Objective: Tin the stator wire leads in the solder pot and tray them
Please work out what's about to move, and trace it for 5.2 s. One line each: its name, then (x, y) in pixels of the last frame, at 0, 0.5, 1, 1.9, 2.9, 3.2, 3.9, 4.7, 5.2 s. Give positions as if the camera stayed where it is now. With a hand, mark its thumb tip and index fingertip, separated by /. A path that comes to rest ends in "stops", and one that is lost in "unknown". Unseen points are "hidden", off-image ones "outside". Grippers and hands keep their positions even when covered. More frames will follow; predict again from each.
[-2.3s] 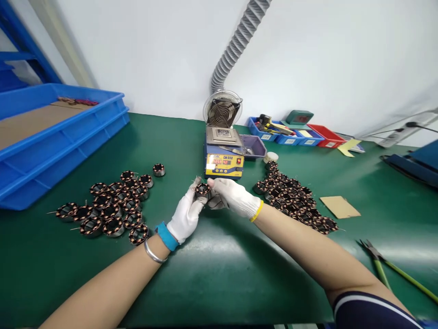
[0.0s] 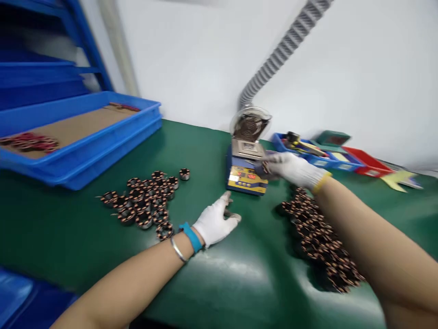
copper-wound stator: (184, 174) (184, 174) (196, 186) (217, 209) (211, 213) (212, 211) (212, 206) (225, 211) (228, 205)
left hand: (236, 217)/(228, 192) (199, 188)/(194, 175) (194, 196)/(196, 191) (228, 216)/(218, 209) (225, 204)/(222, 203) (226, 197)/(220, 206) (222, 208)/(227, 207) (232, 223)/(231, 224) (233, 210)/(222, 213)

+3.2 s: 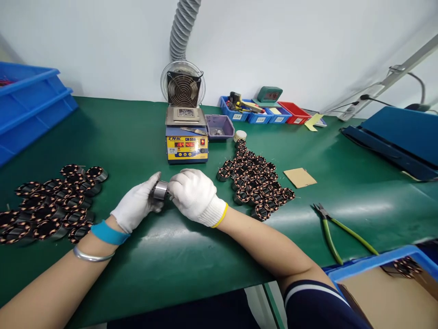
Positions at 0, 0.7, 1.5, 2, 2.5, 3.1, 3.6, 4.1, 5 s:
copper-wound stator: (159, 191) (158, 186) (175, 186) (177, 180) (177, 182) (176, 177) (174, 179) (176, 174) (176, 180)
left hand: (162, 172)/(160, 184) (157, 185)/(166, 182) (172, 197)/(174, 197) (167, 184)/(159, 190) (164, 185)/(158, 192) (178, 195)/(177, 189) (172, 200)/(174, 190) (172, 200)/(172, 192) (174, 203)/(171, 199)
right hand: (170, 192)/(171, 189) (182, 180)/(180, 180) (172, 195)/(173, 172) (174, 187)/(175, 170) (173, 185)/(174, 174) (172, 181)/(173, 171) (170, 182)/(171, 170) (173, 180)/(172, 170) (174, 182)/(173, 172)

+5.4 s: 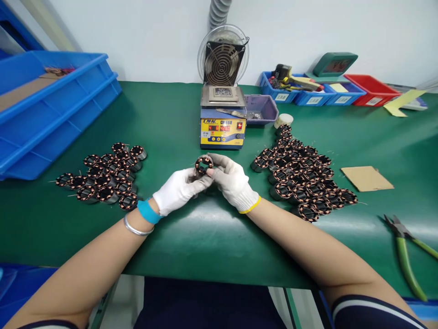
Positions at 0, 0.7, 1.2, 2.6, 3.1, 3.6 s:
copper-wound stator: (203, 166) (207, 162) (224, 127) (198, 127) (197, 161) hidden
left hand: (214, 182)/(205, 182) (190, 169)/(186, 179) (200, 169)/(202, 168) (203, 161)/(193, 144) (200, 167)/(195, 145) (207, 171)/(201, 150)
right hand: (205, 170)/(207, 155) (206, 169)/(211, 153) (223, 138)/(228, 116) (201, 128)/(202, 114) (192, 153)/(199, 153) unknown

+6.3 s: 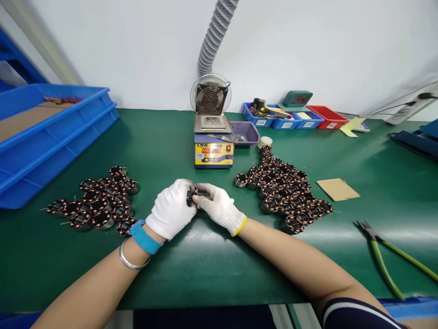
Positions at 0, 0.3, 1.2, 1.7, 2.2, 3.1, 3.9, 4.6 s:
copper-wound stator: (193, 195) (189, 193) (198, 183) (196, 181) (200, 177) (198, 180) (217, 128) (212, 109)
left hand: (192, 197)/(191, 187) (195, 195)/(195, 177) (189, 185)/(186, 193) (200, 198)/(200, 183) (193, 192)/(183, 196) (184, 187)/(178, 199) (200, 187)/(196, 194) (205, 192)/(202, 196)
right hand: (192, 196)/(190, 185) (192, 196)/(192, 179) (196, 187)/(198, 175) (199, 183)/(196, 171) (202, 179)/(197, 170) (198, 185)/(200, 173) (218, 132)/(219, 127) (210, 116)/(214, 109)

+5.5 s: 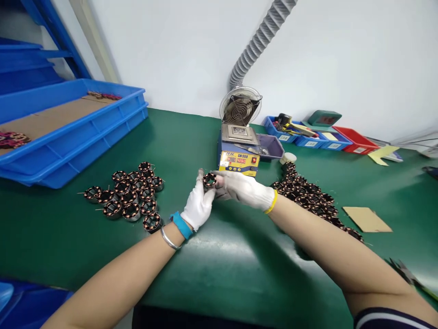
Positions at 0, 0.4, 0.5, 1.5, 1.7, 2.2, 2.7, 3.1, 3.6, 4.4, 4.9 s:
copper-wound stator: (209, 181) (238, 147) (245, 132) (245, 120) (243, 125) (244, 128) (253, 193) (258, 192) stops
copper-wound stator: (157, 184) (157, 184) (157, 184) (157, 184) (157, 184) (157, 184) (164, 185) (170, 186) (212, 200) (217, 202) (225, 196)
left hand: (211, 188)/(202, 169) (226, 195)/(212, 171) (227, 196)/(214, 171) (226, 197)/(218, 177) (225, 198)/(218, 177) (225, 197)/(218, 177) (198, 185)/(184, 180) (177, 184)/(172, 181) (211, 203)/(210, 185) (217, 205)/(223, 192) (211, 201)/(209, 204)
right hand: (211, 178)/(207, 182) (235, 148)/(234, 141) (243, 134)/(242, 128) (241, 124)/(245, 118) (239, 127)/(243, 121) (243, 130)/(245, 125) (254, 190)/(251, 189) (214, 209)/(213, 189) (219, 207)/(215, 193) (220, 201)/(216, 187) (224, 199)/(226, 181)

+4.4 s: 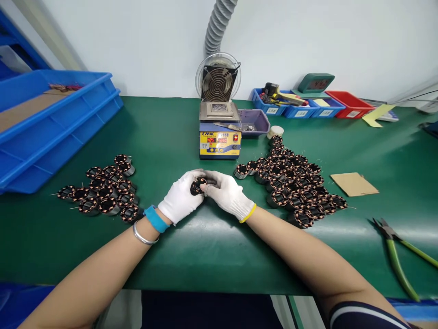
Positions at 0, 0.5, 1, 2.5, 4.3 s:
copper-wound stator: (198, 186) (205, 179) (205, 176) (224, 88) (232, 99)
left hand: (200, 190)/(205, 175) (188, 185)/(188, 188) (191, 178)/(189, 182) (211, 186)/(211, 186) (206, 178)/(200, 161)
right hand: (201, 185)/(198, 171) (206, 182)/(207, 164) (205, 180)/(208, 164) (227, 101)/(222, 92) (230, 100)/(232, 102)

